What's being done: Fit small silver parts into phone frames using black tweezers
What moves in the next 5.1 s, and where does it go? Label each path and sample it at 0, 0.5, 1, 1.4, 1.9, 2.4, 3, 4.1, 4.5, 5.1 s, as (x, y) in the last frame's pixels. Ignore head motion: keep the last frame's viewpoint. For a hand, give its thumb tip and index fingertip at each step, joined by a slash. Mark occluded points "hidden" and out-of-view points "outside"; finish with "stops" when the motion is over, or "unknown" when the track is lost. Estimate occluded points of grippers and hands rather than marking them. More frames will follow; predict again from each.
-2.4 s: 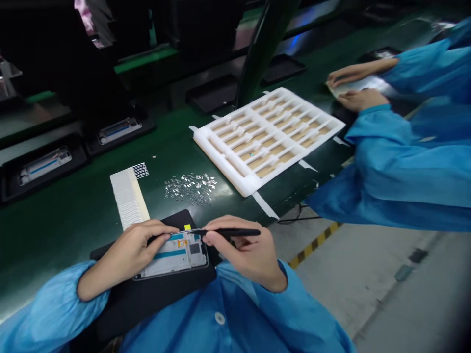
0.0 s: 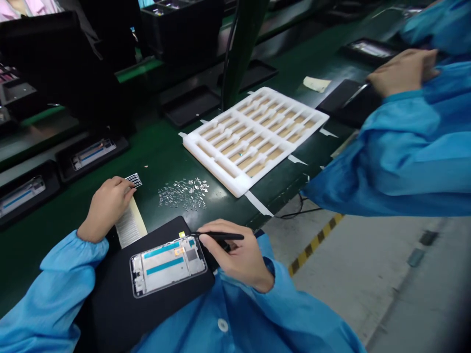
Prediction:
black tweezers: (219, 235) (235, 231) (209, 277) hidden hidden hidden hidden (238, 222) (239, 214) (221, 208)
phone frame with blue strips: (168, 265) (168, 265) (168, 265) (168, 265) (170, 265) (172, 264) (174, 263) (174, 109) (158, 123) (158, 123)
left hand: (133, 189)/(133, 189) (136, 194)/(134, 196) (169, 260)/(171, 262) (164, 259)/(165, 249) (156, 261)/(164, 254) (160, 259)/(171, 246) (165, 269)/(169, 248) (181, 110)/(167, 110) (201, 167)/(192, 165) (193, 260)/(195, 263)
right hand: (203, 234)/(196, 234) (221, 228)/(210, 230) (182, 266)/(179, 266) (193, 246)/(185, 248) (189, 240)/(186, 238) (187, 244)/(184, 242) (220, 225)/(207, 224) (244, 212)/(220, 218) (237, 205)/(222, 211) (210, 206)/(208, 205)

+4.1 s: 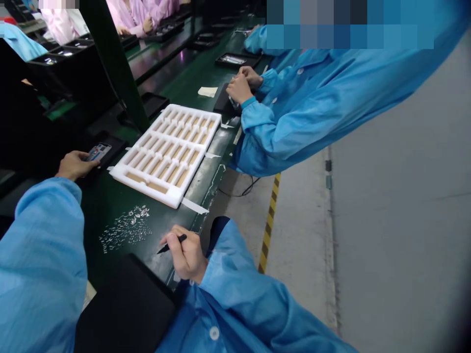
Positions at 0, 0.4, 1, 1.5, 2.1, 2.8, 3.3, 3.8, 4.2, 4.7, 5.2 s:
black tweezers: (172, 244) (172, 236) (160, 235) (157, 241) (169, 231) (169, 230) (170, 224) (166, 222) (169, 228) (169, 229) (165, 230)
phone frame with blue strips: (96, 155) (9, 227) stops
left hand: (100, 155)/(89, 159) (119, 212)/(117, 208) (147, 304)/(150, 305) stops
right hand: (170, 235)/(159, 246) (165, 230)/(160, 239) (150, 238)/(150, 236) (149, 244)/(144, 243) (158, 239)/(157, 237) (156, 236)/(159, 234) (156, 230)/(160, 228) (152, 229)/(157, 226) (155, 233)/(157, 232) (156, 235)/(157, 235) (155, 237)/(154, 237)

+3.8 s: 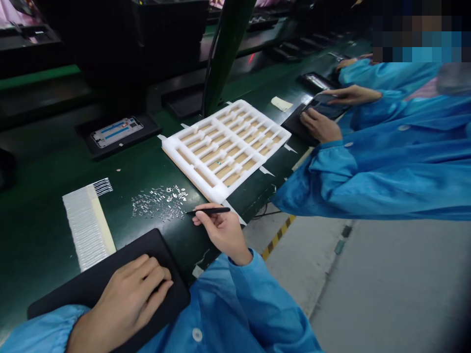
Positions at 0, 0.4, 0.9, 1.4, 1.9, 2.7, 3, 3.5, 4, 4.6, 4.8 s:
black tweezers: (209, 211) (212, 219) (211, 220) (203, 218) (208, 206) (199, 218) (198, 226) (198, 212) (207, 204) stops
left hand: (167, 280)/(170, 283) (167, 280)/(169, 284) (165, 281)/(170, 283) (165, 281)/(169, 283) (165, 280)/(170, 283) (168, 257)/(170, 241) (172, 242)/(169, 227) (169, 238)/(173, 221) stops
right hand: (195, 211)/(194, 210) (197, 217)/(195, 216) (197, 220)/(194, 219) (191, 220)/(187, 219) (196, 205)/(195, 202) (187, 219)/(184, 217) (189, 227)/(183, 225) (184, 215)/(184, 215) (197, 202)/(193, 200) stops

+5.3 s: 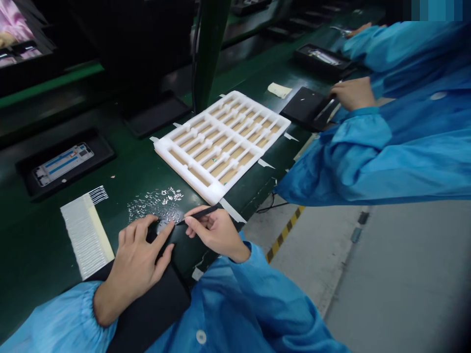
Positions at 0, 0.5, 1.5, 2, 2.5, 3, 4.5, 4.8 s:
black tweezers: (199, 215) (203, 208) (195, 205) (197, 204) (192, 214) (195, 212) (203, 202) (192, 228)
left hand: (166, 242)/(172, 223) (168, 242)/(175, 226) (166, 242)/(174, 224) (166, 241)/(170, 222) (166, 242)/(169, 222) (167, 241)/(171, 222) (168, 242)/(168, 220) (169, 245)/(161, 223)
right hand: (182, 219)/(184, 219) (187, 208)/(187, 206) (186, 204)/(182, 202) (186, 204)/(183, 203) (178, 217)/(179, 217) (179, 215)/(182, 215) (190, 203)/(189, 199) (180, 231)/(176, 229)

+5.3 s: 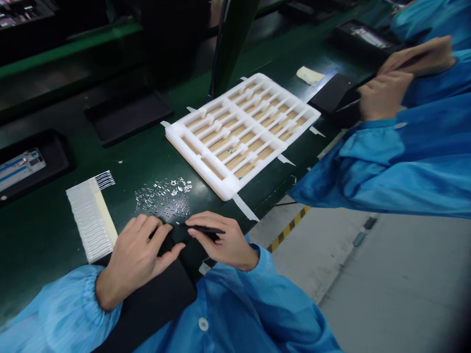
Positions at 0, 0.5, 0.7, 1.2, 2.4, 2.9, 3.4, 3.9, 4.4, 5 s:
black tweezers: (204, 229) (204, 211) (204, 209) (210, 196) (208, 210) (212, 222) (208, 211) (220, 211) (230, 212) (227, 209)
phone frame with blue strips: (352, 97) (352, 97) (352, 97) (352, 97) (352, 97) (352, 97) (352, 97) (352, 97) (352, 97) (282, 123)
left hand: (179, 242)/(171, 230) (177, 239)/(177, 221) (176, 239)/(177, 219) (177, 237)/(177, 218) (178, 240)/(177, 224) (178, 240)/(179, 225) (177, 238)/(182, 222) (175, 238)/(182, 221) (258, 169)/(260, 148) (276, 115)/(282, 106)
right hand: (192, 230)/(183, 227) (188, 215)/(187, 214) (189, 213)/(189, 213) (198, 195)/(194, 191) (191, 212)/(194, 214) (199, 224)/(193, 221) (193, 214)/(193, 214) (206, 211)/(203, 210) (205, 211)/(201, 208) (208, 209)/(205, 206)

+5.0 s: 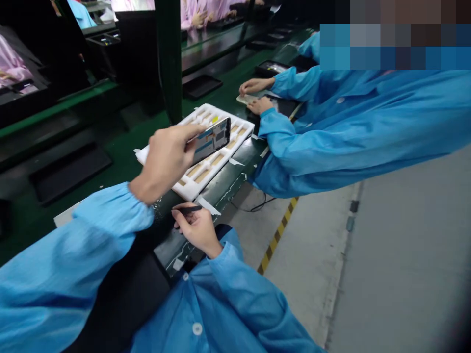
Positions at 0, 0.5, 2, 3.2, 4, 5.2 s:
black tweezers: (187, 210) (180, 212) (153, 250) (149, 249) (148, 261) (145, 298)
phone frame with blue strips: (206, 142) (136, 258) (129, 283) (133, 281) (129, 286) (124, 282)
left hand: (190, 140)/(198, 133) (101, 286)/(124, 264) (124, 262)/(137, 257) (128, 261)/(135, 259) (118, 273)/(129, 260) (114, 293)/(120, 284)
right hand: (170, 212)/(171, 212) (167, 214)/(168, 213) (138, 259)/(134, 259) (136, 255)/(133, 255) (139, 263)/(126, 263) (140, 280)/(123, 279)

